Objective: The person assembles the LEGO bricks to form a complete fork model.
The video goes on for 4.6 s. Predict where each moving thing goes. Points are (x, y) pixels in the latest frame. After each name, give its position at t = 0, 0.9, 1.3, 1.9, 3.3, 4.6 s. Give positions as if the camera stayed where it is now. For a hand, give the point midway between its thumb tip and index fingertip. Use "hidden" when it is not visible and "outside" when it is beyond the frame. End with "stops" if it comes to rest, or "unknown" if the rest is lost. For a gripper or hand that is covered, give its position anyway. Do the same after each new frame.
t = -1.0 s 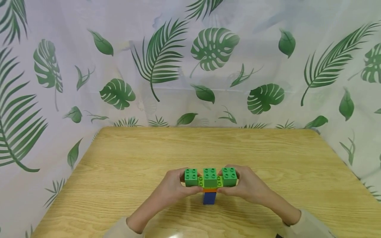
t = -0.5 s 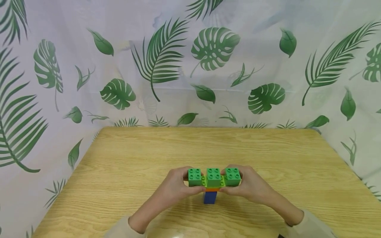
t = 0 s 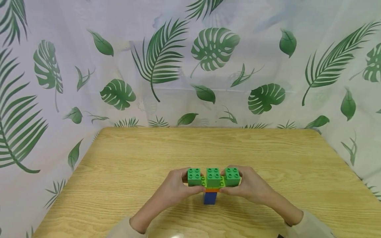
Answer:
LEGO fork model with green prongs and blue handle: (213, 188) (212, 188) (212, 189) (212, 188) (211, 187) (207, 163)
left hand: (210, 178) (209, 179) (209, 179) (207, 176) (201, 168) (199, 143)
right hand: (224, 179) (224, 180) (224, 181) (223, 180) (236, 172) (228, 146)

